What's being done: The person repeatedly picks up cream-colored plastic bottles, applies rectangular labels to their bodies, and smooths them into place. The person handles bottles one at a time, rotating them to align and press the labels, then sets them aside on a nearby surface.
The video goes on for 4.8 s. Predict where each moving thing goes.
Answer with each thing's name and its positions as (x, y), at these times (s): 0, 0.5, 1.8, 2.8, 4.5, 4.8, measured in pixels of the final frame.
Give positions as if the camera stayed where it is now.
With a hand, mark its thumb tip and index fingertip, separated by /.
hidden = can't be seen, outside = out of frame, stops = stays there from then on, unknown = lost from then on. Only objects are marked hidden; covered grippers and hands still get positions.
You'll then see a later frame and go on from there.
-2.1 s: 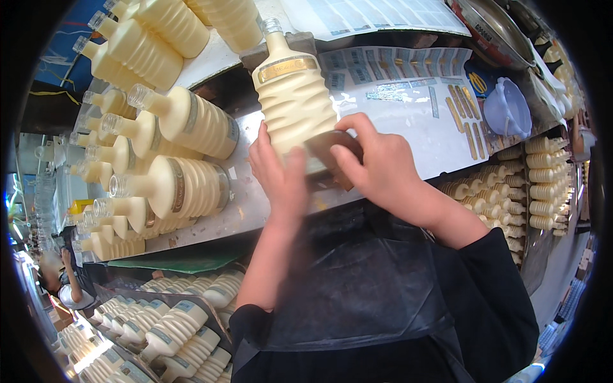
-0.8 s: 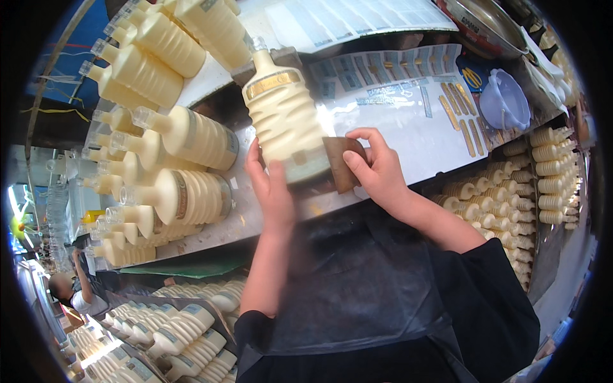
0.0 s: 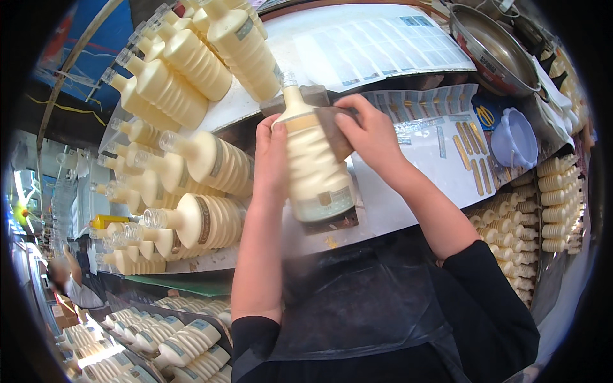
cream ribbed bottle: (312, 163) (310, 167) (338, 255) (206, 312) (239, 224) (236, 223)
flat brown scraper card: (335, 132) (340, 153) (401, 148) (357, 139) (376, 221) (370, 212)
left hand: (277, 120)/(285, 117) (248, 134)/(272, 121) (355, 298)/(353, 289) (191, 311)/(176, 310) (232, 212)/(208, 203) (150, 250)/(136, 238)
right hand: (340, 114)/(340, 106) (340, 155)/(334, 140) (407, 147)/(411, 118) (358, 131)/(353, 110) (337, 201)/(339, 211) (333, 190)/(337, 201)

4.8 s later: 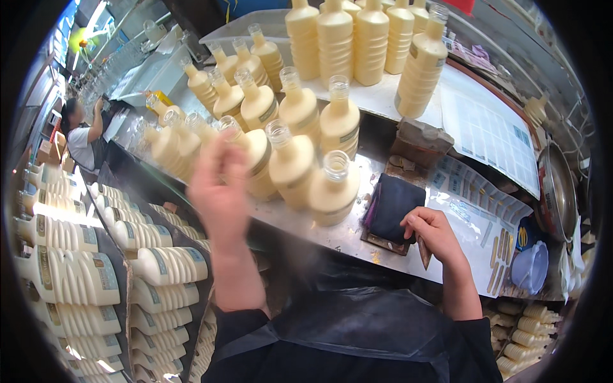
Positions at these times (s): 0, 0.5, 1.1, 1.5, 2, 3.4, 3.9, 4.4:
flat brown scraper card: (423, 251) (429, 236) (423, 246) (423, 294) (425, 247) (452, 284) (448, 280) (450, 290)
cream ribbed bottle: (170, 153) (177, 158) (172, 203) (358, 235) (396, 192) (392, 182) stops
narrow blue strip label: hidden hidden hidden hidden (485, 235) (485, 235) (479, 233) (457, 248)
left hand: (234, 156)/(225, 134) (158, 124)/(142, 132) (136, 156)/(122, 158) (380, 177)/(374, 141) (410, 179)/(396, 146) (407, 190)/(387, 150) (408, 188)/(389, 148) (409, 187)/(392, 148)
right hand: (409, 217)/(403, 227) (417, 206)/(412, 216) (407, 213)/(402, 222) (400, 267)/(399, 215) (413, 214)/(408, 200) (467, 259)/(469, 254) (465, 258)/(468, 251) (457, 282)/(471, 252)

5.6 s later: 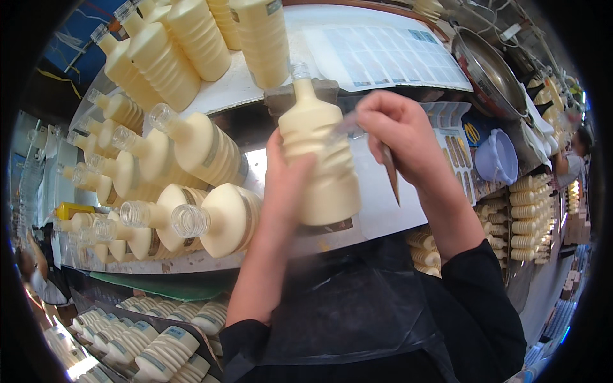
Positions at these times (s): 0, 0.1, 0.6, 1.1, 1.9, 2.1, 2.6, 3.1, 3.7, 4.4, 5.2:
flat brown scraper card: (391, 172) (364, 150) (363, 168) (364, 163) (367, 155) (361, 161) (357, 165) (363, 164) (358, 185) (376, 161) (359, 162)
narrow blue strip label: (342, 127) (309, 116) (311, 128) (316, 127) (313, 128) (311, 129) (307, 131) (309, 129) (298, 135) (329, 127) (309, 127)
left hand: (305, 148)/(289, 124) (293, 138)/(283, 121) (284, 125)/(285, 116) (285, 126)/(285, 116) (283, 126)/(282, 118) (281, 127)/(279, 120) (279, 129)/(278, 121) (302, 144)/(269, 123) (300, 151)/(284, 126) (345, 152)/(275, 113) (275, 124)/(284, 122)
right hand: (360, 119)/(355, 128) (336, 106)/(334, 113) (338, 123)/(337, 125) (340, 118)/(338, 122) (343, 115)/(342, 119) (335, 116)/(334, 116) (328, 119)/(331, 117) (343, 119)/(326, 118) (340, 133)/(326, 120) (354, 131)/(331, 120) (334, 112)/(323, 113)

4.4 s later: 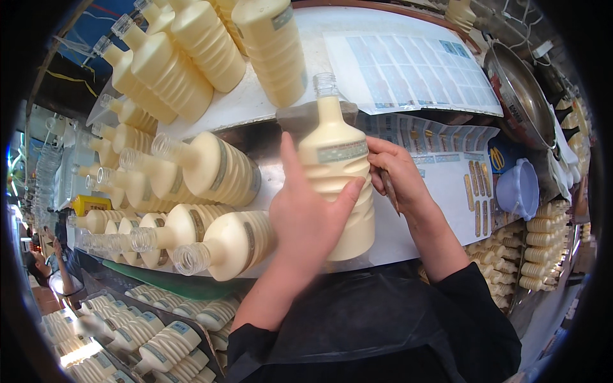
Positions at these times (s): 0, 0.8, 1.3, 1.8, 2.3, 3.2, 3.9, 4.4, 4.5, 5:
flat brown scraper card: (389, 190) (371, 189) (369, 193) (350, 129) (371, 148) (301, 108) (366, 110) (289, 101) (313, 106) (413, 86)
cream ribbed bottle: (338, 189) (328, 186) (327, 188) (329, 190) (329, 187) (329, 194) (328, 187) (333, 208) (328, 193) (321, 187)
narrow blue strip label: (342, 152) (321, 150) (321, 151) (321, 150) (325, 149) hidden (324, 148) (310, 150) stops
left hand: (355, 183)/(285, 136) (285, 147)/(296, 141) (286, 149)/(298, 143) (321, 189)/(294, 147) (316, 193)/(289, 147) (346, 189)/(290, 147) (301, 157)/(308, 147) (323, 161)/(313, 140) (300, 153)/(310, 146) (309, 193)/(288, 162)
right hand: (370, 156)/(346, 140) (349, 135)/(338, 133) (345, 137)/(336, 136) (355, 128)/(355, 109) (375, 137)/(380, 118) (309, 112)/(306, 90) (362, 104)/(366, 83) (299, 113)/(300, 98) (322, 110)/(321, 93) (417, 81)/(412, 71)

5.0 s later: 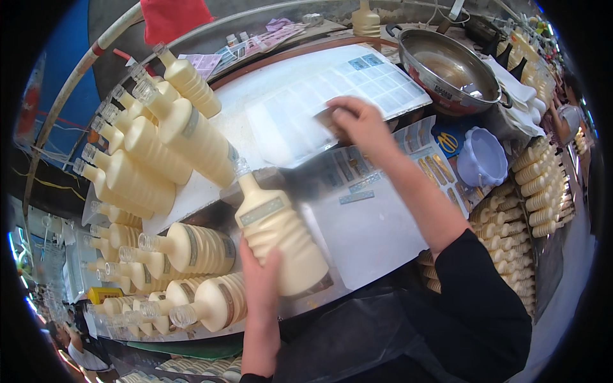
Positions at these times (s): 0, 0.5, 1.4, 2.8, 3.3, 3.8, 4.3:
flat brown scraper card: (330, 122) (373, 106) hidden (344, 284) stops
narrow blue strip label: (262, 212) (264, 216) (263, 203) stops
blue rectangular barcode label: (357, 64) (354, 73) (290, 277) (299, 272) stops
left hand: (269, 248)/(249, 227) (285, 264)/(251, 237) (277, 274)/(254, 247) (288, 272)/(257, 249) stops
right hand: (332, 115)/(325, 108) (367, 88)/(365, 88) (322, 281)/(310, 280) (309, 263)/(319, 230) (305, 266)/(319, 231) (304, 266)/(319, 231) (306, 257)/(316, 232)

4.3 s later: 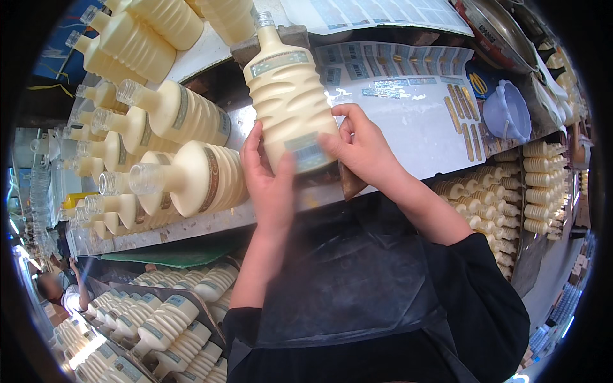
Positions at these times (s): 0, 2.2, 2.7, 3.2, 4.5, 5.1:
flat brown scraper card: (351, 180) (298, 181) (277, 183) (316, 127) hidden (434, 184)
gold strip label: (452, 114) (452, 114) (452, 114) (452, 114) (446, 120) (431, 151)
left hand: (290, 151)/(259, 123) (276, 152)/(263, 129) (255, 156)/(262, 130) (306, 169)/(264, 135) (284, 147)/(241, 115) (285, 143)/(243, 112)
right hand: (317, 138)/(332, 116) (334, 164)/(325, 154) (290, 191)/(280, 176) (324, 141)/(317, 123) (445, 159)/(447, 142) (445, 183)/(446, 165)

